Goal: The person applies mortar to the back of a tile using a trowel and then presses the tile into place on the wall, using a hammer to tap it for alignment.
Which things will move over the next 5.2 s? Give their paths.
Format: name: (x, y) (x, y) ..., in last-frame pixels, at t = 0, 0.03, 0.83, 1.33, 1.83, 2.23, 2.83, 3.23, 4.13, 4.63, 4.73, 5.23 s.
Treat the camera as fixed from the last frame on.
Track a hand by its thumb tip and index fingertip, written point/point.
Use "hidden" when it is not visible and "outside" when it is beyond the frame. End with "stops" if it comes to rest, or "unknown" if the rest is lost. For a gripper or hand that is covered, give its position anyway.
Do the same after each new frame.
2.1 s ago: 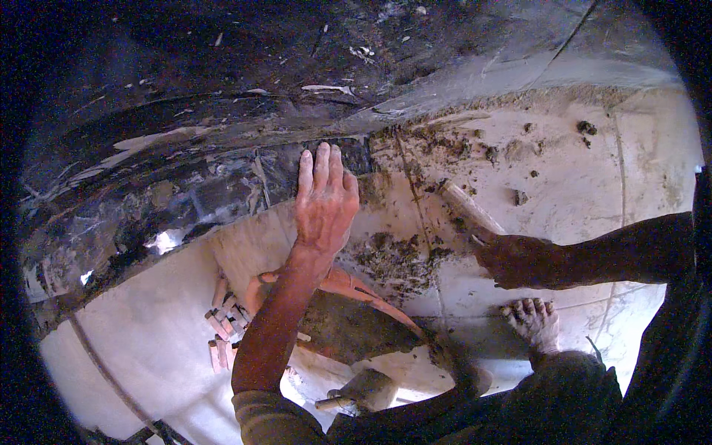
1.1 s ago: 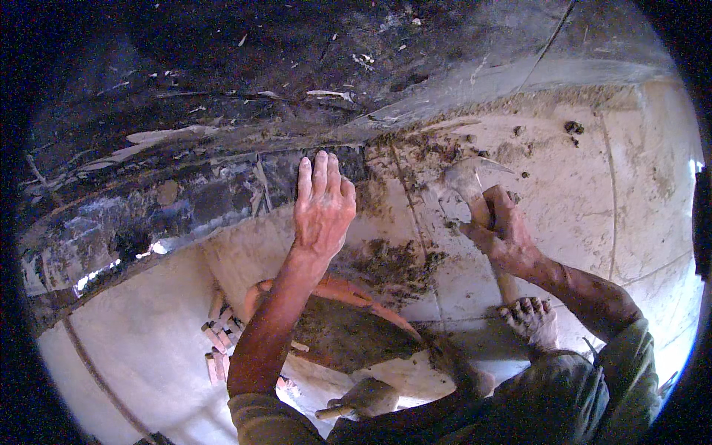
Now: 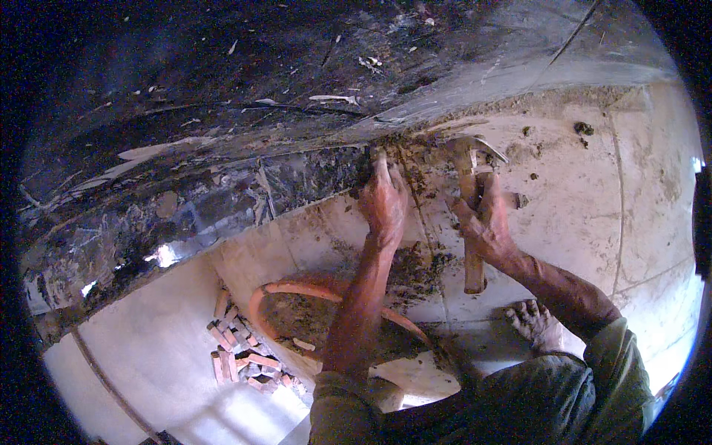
claw hammer with wooden handle: (471, 195) (470, 195) (478, 203) (468, 203) (435, 192) (432, 192) (428, 192) (429, 190) (452, 190) (462, 193) (460, 194) (444, 197)
left hand: (397, 166)/(388, 157) (396, 163)/(387, 154) (397, 174)/(398, 160) (389, 169)/(388, 152) (387, 169)/(385, 150) (387, 169)/(384, 151) (391, 165)/(386, 153) (387, 165)/(385, 157) (376, 205)/(369, 200) (391, 168)/(387, 154) (390, 168)/(386, 152) (387, 173)/(384, 158)
right hand: (459, 205)/(466, 180) (459, 205)/(468, 182) (470, 216)/(482, 194) (460, 222)/(473, 192) (423, 206)/(445, 175) (419, 201)/(434, 182) (416, 210)/(442, 171) (416, 199)/(441, 163) (440, 193)/(450, 172) (453, 198)/(464, 183) (452, 198)/(462, 182) (437, 204)/(449, 182)

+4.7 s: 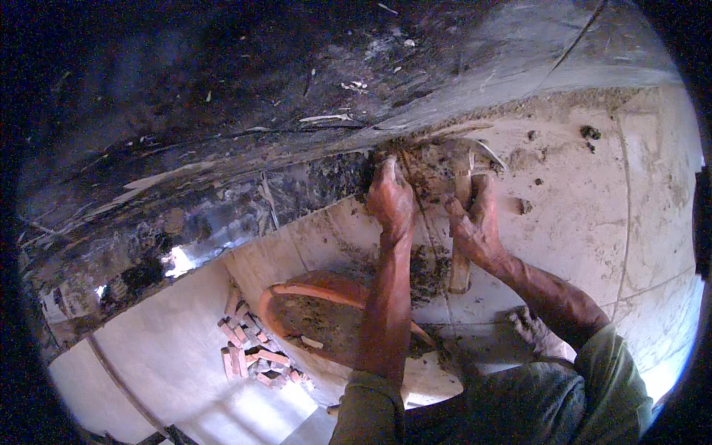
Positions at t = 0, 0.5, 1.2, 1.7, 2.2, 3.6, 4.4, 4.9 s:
claw hammer with wooden handle: (463, 198) (448, 200) (452, 209) (484, 240) (494, 234) (438, 162) (428, 161) (516, 189)
left hand: (395, 171)/(391, 155) (392, 177)/(388, 161) (393, 181)/(387, 167) (302, 233)/(288, 230) (297, 224)/(294, 227) (295, 226)/(303, 228) (294, 225)/(304, 228) (295, 219)/(302, 226)
right hand: (455, 202)/(466, 187) (441, 208)/(454, 184) (448, 217)/(456, 191) (479, 233)/(489, 224) (483, 223)/(494, 214) (417, 156)/(421, 135) (409, 159)/(404, 133) (512, 172)/(513, 157)

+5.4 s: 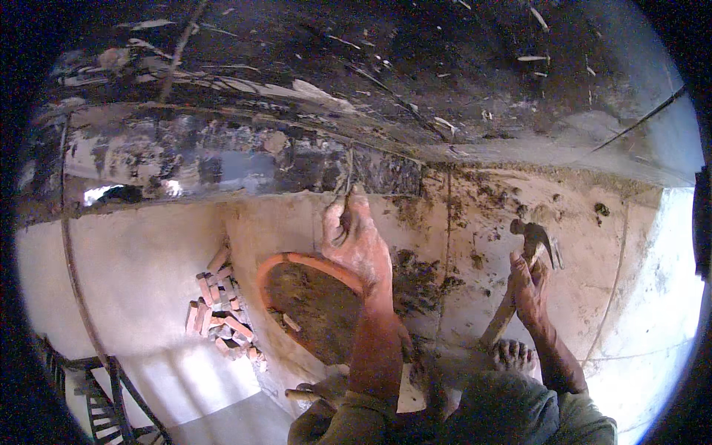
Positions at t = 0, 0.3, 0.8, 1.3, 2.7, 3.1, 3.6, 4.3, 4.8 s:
claw hammer with wooden handle: (522, 273) (519, 272) (532, 284) (560, 284) (554, 264) stops
thin metal nail: (348, 189) (349, 194) (345, 205) (309, 288) (340, 207) (341, 198) (340, 197) (345, 198) (340, 192)
left hand: (355, 197)/(352, 202) (356, 202)/(350, 195) (349, 211)/(346, 227) (316, 288)/(311, 283) (352, 216)/(341, 205) (350, 206)/(345, 201) (349, 206)/(351, 208) (353, 207)/(348, 200) (347, 201)/(352, 211)
right hand: (515, 255)/(517, 270) (511, 257)/(514, 272) (528, 262)/(531, 275) (550, 265)/(553, 267) (401, 184)/(396, 155) (381, 181)/(381, 155) (383, 181)/(380, 159) (383, 183)/(382, 155) (379, 186)/(378, 155)

